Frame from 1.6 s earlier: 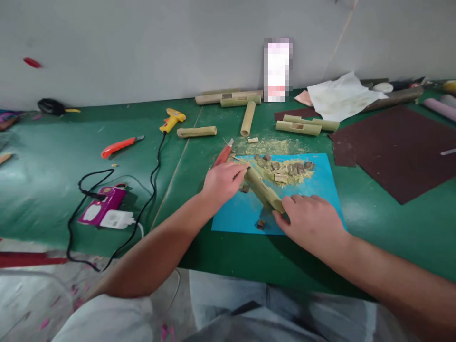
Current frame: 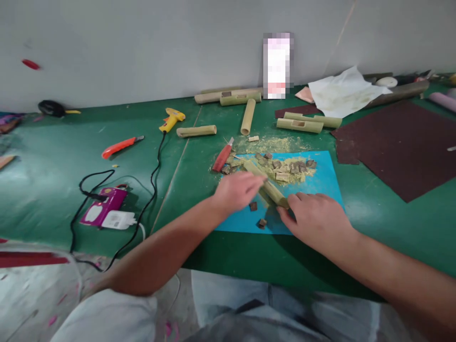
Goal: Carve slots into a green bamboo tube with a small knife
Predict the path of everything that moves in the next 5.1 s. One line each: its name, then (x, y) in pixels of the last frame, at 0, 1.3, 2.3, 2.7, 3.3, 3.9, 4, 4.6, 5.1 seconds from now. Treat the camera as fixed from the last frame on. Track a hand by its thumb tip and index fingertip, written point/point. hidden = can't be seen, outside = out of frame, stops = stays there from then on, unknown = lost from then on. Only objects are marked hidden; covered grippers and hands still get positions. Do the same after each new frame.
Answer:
small piece of sandpaper: (264, 180) (275, 191) (258, 169) (280, 201) (283, 198) (279, 194) (267, 179) (257, 170) (252, 164)
left hand: (263, 186)/(268, 182) (265, 188)/(271, 182) (252, 169)/(257, 165) (273, 198)/(278, 193) (272, 192)/(276, 187) (268, 187)/(274, 183) (263, 181)/(268, 176) (251, 170)/(256, 166) (251, 168)/(255, 164)

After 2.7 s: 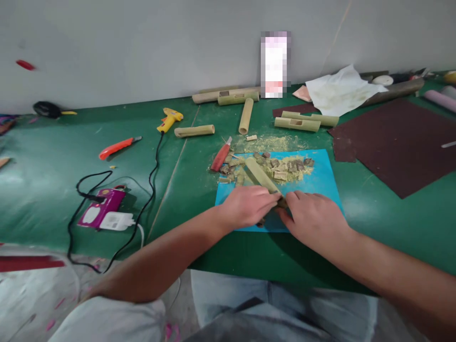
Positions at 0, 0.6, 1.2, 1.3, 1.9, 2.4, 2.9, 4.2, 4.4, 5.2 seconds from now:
small piece of sandpaper: (278, 199) (281, 195) (277, 192) (265, 176) (255, 168) (250, 161) (257, 175) (262, 184) (261, 175) (258, 169)
left hand: (271, 195)/(276, 191) (270, 189)/(274, 184) (266, 185)/(272, 180) (261, 178)/(266, 174) (249, 168)/(255, 164) (249, 165)/(253, 162) (254, 172)/(258, 170) (259, 184)/(261, 179) (259, 178)/(261, 175) (254, 171)/(259, 167)

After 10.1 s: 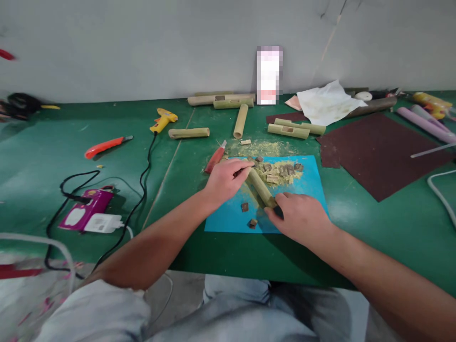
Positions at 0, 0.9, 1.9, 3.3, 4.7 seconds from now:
small piece of sandpaper: (252, 166) (257, 176) (262, 185) (268, 202) (268, 201)
left hand: (247, 166)/(253, 164) (255, 181)/(259, 178) (255, 186)/(262, 183) (257, 193)/(265, 191) (257, 197)/(265, 191)

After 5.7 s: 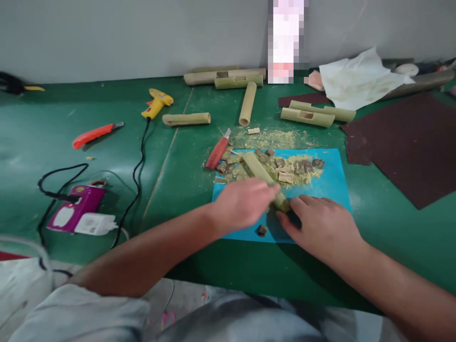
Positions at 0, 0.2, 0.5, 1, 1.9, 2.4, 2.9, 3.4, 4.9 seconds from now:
small piece of sandpaper: (277, 191) (255, 157) (254, 156) (258, 165) (269, 176) (254, 157) (281, 205) (261, 170) (278, 188)
left hand: (264, 187)/(272, 181) (259, 177)/(262, 171) (258, 175)/(262, 171) (260, 178)/(268, 176) (262, 180)/(268, 173) (255, 171)/(260, 166) (268, 196)/(274, 191) (260, 177)/(265, 173) (266, 190)/(274, 181)

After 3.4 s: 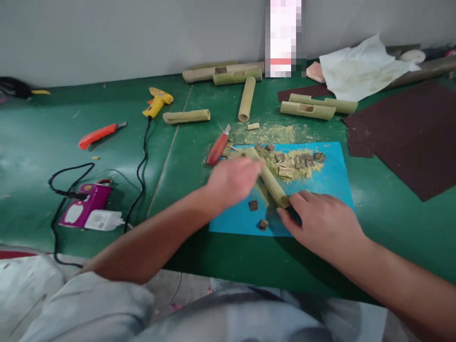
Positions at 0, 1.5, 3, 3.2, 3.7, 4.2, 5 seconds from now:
small piece of sandpaper: (261, 166) (278, 183) (255, 155) (277, 185) (281, 190) (262, 161) (282, 193)
left hand: (259, 173)/(264, 169) (266, 185)/(274, 177) (257, 170)/(265, 166) (266, 182)/(275, 177) (267, 187)/(276, 180) (259, 169)/(265, 162) (268, 185)/(275, 179)

